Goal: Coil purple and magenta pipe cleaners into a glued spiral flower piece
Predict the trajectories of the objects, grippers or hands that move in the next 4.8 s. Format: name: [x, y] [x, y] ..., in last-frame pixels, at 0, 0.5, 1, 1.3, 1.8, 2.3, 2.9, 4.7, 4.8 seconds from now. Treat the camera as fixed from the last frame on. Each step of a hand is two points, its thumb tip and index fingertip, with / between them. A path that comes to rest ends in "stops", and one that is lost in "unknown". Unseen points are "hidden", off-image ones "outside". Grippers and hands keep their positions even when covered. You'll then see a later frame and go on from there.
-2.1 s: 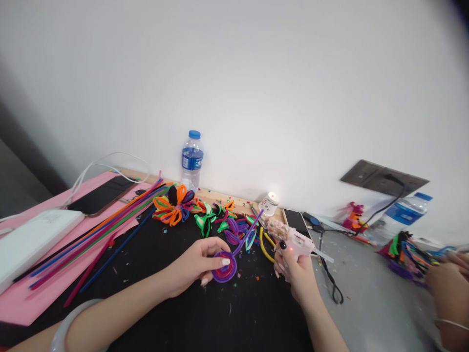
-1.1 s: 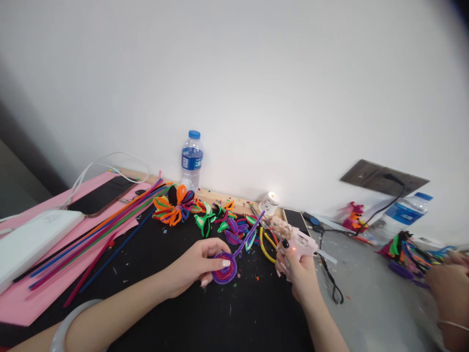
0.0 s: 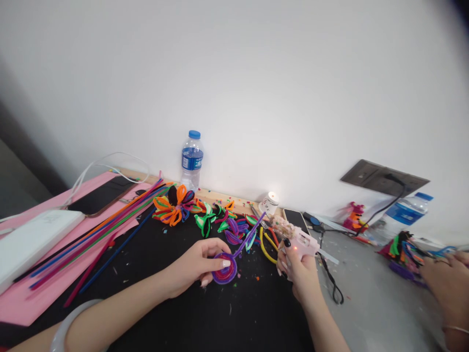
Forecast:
pale pink hot glue gun: [300, 240] [302, 239] [295, 242] [292, 242] [292, 242] [292, 242] [295, 241] [335, 228] [340, 231]
right hand: [285, 241]/[283, 247] [288, 239]/[286, 246] [282, 245]/[276, 242] [280, 247]/[274, 236] [280, 245]/[273, 237] [279, 245]/[272, 239] [283, 244]/[277, 240] [323, 241]/[333, 235] [326, 243]/[337, 236]

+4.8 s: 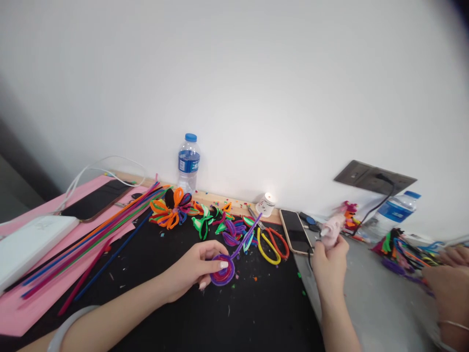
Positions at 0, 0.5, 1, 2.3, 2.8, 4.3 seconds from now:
purple and magenta pipe cleaner spiral: [223, 270] [222, 271] [220, 273] [201, 305] [201, 304] [209, 293]
pale pink hot glue gun: [332, 230] [333, 244] [325, 246] stops
left hand: [228, 262]/[226, 260] [228, 263]/[225, 260] [228, 267]/[224, 263] [207, 308]/[214, 296] [208, 306]/[215, 295] [215, 293]/[219, 284]
right hand: [319, 241]/[329, 234] [329, 254]/[337, 253] [318, 237]/[317, 231] [270, 277]/[280, 292] [265, 298]/[276, 316] [251, 303]/[257, 310]

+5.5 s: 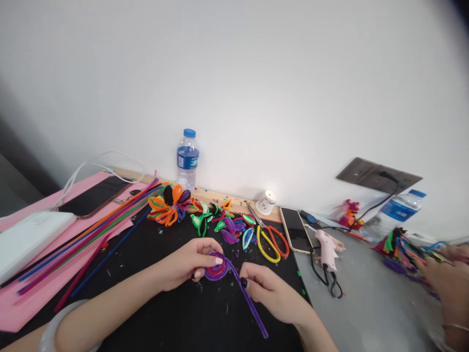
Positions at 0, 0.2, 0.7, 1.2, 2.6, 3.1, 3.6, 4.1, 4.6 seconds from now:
purple and magenta pipe cleaner spiral: [216, 266] [217, 263] [218, 259] [219, 258] [220, 254] [221, 253] [223, 253] [222, 257] [221, 263]
left hand: [224, 260]/[221, 256] [224, 257]/[221, 253] [224, 252]/[222, 249] [224, 251]/[222, 245] [222, 248]/[224, 239] [222, 247]/[225, 237] [224, 253]/[226, 239] [226, 259]/[230, 244] [228, 265]/[232, 248]
right hand: [245, 281]/[249, 292] [244, 278]/[249, 289] [240, 274]/[246, 286] [237, 271]/[241, 286] [233, 269]/[237, 281] stops

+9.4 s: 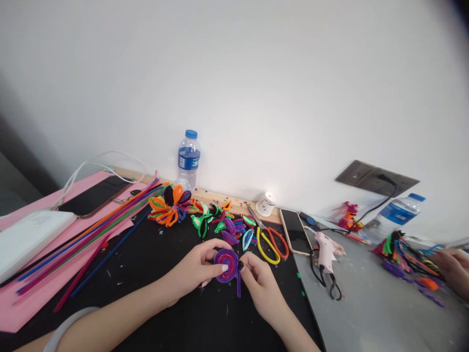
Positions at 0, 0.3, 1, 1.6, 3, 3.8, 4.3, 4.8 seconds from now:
right hand: [240, 263]/[245, 278] [238, 264]/[243, 279] [240, 265]/[245, 279] [238, 266]/[243, 281] [235, 265]/[243, 277] [236, 269]/[238, 278] [233, 272]/[236, 278] [237, 273]/[242, 264]

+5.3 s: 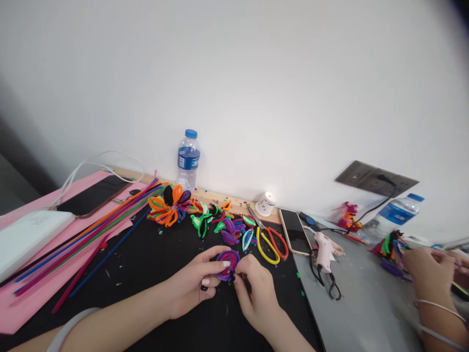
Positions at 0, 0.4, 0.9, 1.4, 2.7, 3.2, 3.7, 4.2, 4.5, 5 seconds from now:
purple and magenta pipe cleaner spiral: [228, 265] [226, 264] [226, 264] [226, 264] [228, 263] [229, 267] [230, 266] [229, 266] [231, 265] [262, 238]
left hand: [228, 262]/[231, 252] [228, 262]/[230, 251] [228, 261]/[230, 251] [227, 262]/[230, 252] [228, 264]/[232, 248] [228, 267]/[232, 251] [229, 267]/[234, 251] [228, 265]/[232, 251] [230, 264]/[233, 250] [217, 242]/[224, 239]
right hand: [239, 275]/[234, 280] [237, 275]/[230, 278] [236, 273]/[232, 278] [235, 273]/[233, 277] [232, 278]/[235, 247] [227, 283]/[231, 253] [225, 285]/[233, 253] [228, 282]/[228, 250] [229, 280]/[231, 247] [260, 247]/[266, 223]

